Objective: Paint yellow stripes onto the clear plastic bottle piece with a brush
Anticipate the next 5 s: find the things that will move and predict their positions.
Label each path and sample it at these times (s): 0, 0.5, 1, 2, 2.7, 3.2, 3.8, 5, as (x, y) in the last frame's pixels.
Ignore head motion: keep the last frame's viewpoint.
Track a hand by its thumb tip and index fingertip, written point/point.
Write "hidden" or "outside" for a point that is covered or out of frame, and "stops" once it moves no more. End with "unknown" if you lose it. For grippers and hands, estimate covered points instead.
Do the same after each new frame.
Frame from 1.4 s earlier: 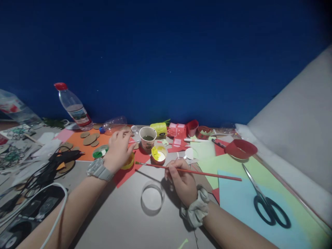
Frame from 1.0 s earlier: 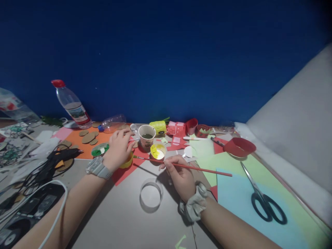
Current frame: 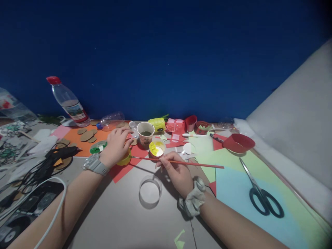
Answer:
left hand: (132, 138)/(133, 133) (128, 139)/(133, 133) (128, 139)/(132, 133) (127, 139)/(132, 134) (127, 140)/(134, 135) (127, 139)/(133, 135) (125, 140)/(131, 135) (124, 139)/(129, 133)

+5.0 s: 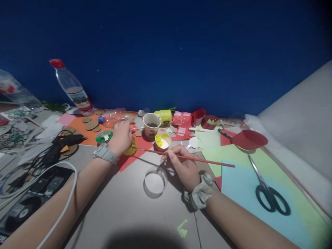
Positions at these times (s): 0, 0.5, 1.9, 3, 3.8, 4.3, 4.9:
red paintbrush: (185, 157) (186, 156) (190, 150) (194, 152) (201, 153) (198, 110) (168, 101)
left hand: (130, 129)/(135, 124) (131, 129)/(135, 124) (81, 88)/(117, 89) (85, 156)/(101, 152) (101, 171)/(101, 162) (99, 145)/(111, 138) (156, 128)/(150, 109)
right hand: (168, 153)/(167, 157) (169, 150)/(168, 155) (177, 143)/(176, 149) (182, 143)/(177, 150) (188, 141)/(182, 147) (179, 108)/(180, 117) (158, 102)/(161, 112)

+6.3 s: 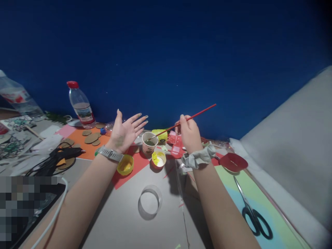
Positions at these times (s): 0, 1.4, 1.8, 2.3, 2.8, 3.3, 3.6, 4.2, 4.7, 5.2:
red paintbrush: (182, 122) (201, 119) (209, 122) (212, 118) (213, 116) (217, 115) (215, 116) (211, 116) (215, 116) (208, 116)
clear plastic ring: (150, 201) (150, 201) (150, 201) (150, 201) (150, 201) (150, 201) (150, 201) (159, 189) (179, 172) (183, 175)
small clear bottle with blue cap: (109, 128) (109, 128) (109, 128) (109, 128) (109, 128) (122, 133) (136, 134) (136, 134) (128, 138) (128, 136)
left hand: (119, 109)/(142, 112) (143, 105)/(152, 109) (140, 108)/(150, 110) (142, 109)/(151, 112) (142, 110)/(152, 113) (142, 111)/(151, 113) (141, 111)/(150, 113) (140, 112)/(150, 114) (140, 112)/(150, 115) (137, 105)/(155, 110)
right hand: (182, 114)/(178, 125) (205, 109)/(196, 120) (201, 114)/(186, 126) (201, 113)/(188, 125) (205, 110)/(191, 123) (205, 110)/(192, 123) (204, 111)/(191, 124) (202, 111)/(190, 124) stops

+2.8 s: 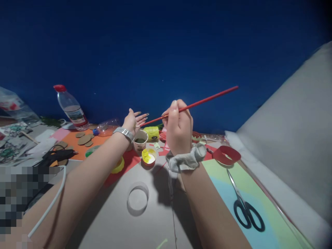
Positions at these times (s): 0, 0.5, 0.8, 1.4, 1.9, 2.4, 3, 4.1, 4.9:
red paintbrush: (186, 108) (187, 106) (186, 107) (183, 108) (186, 108) (181, 108) (170, 111) (181, 108) (171, 109)
clear plastic ring: (137, 198) (137, 198) (137, 198) (146, 185) (163, 167) (163, 170) stops
small clear bottle with blue cap: (107, 128) (105, 132) (107, 131) (107, 131) (104, 135) (106, 128) stops
left hand: (130, 108)/(141, 111) (129, 109)/(140, 111) (129, 109)/(140, 111) (128, 111)/(139, 112) (128, 111)/(140, 113) (124, 104)/(143, 108) (125, 95)/(152, 101) (124, 99)/(150, 105) (120, 99)/(146, 102)
right hand: (177, 102)/(167, 117) (175, 102)/(166, 117) (173, 103)/(165, 117) (173, 103)/(166, 117) (173, 103)/(165, 117) (171, 103)/(165, 118) (162, 109)/(160, 119) (173, 103)/(168, 116) (165, 105)/(162, 118)

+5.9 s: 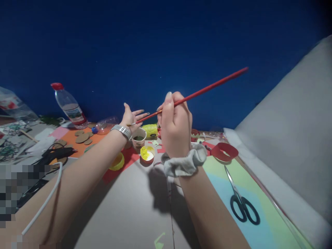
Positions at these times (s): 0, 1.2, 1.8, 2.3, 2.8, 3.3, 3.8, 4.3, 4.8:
red paintbrush: (186, 99) (219, 97) (219, 91) (151, 121) (151, 121) (150, 121) (168, 111) (151, 118) (152, 118)
right hand: (171, 95)/(162, 109) (209, 85)/(191, 103) (204, 84)/(191, 104) (144, 120)/(145, 126) (144, 120)/(144, 127) (144, 120)/(144, 127) (162, 106)/(160, 117) (144, 117)/(145, 123) (146, 118)/(145, 121)

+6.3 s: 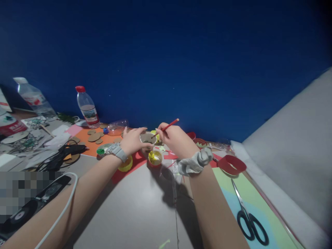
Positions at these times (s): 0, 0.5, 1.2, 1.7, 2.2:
red paintbrush: (165, 129) (166, 130) (165, 135) (167, 136) (175, 128)
right hand: (159, 130)/(158, 136) (163, 132)/(162, 135) (162, 137)/(160, 140) (163, 136)/(161, 138) (164, 130)/(165, 136)

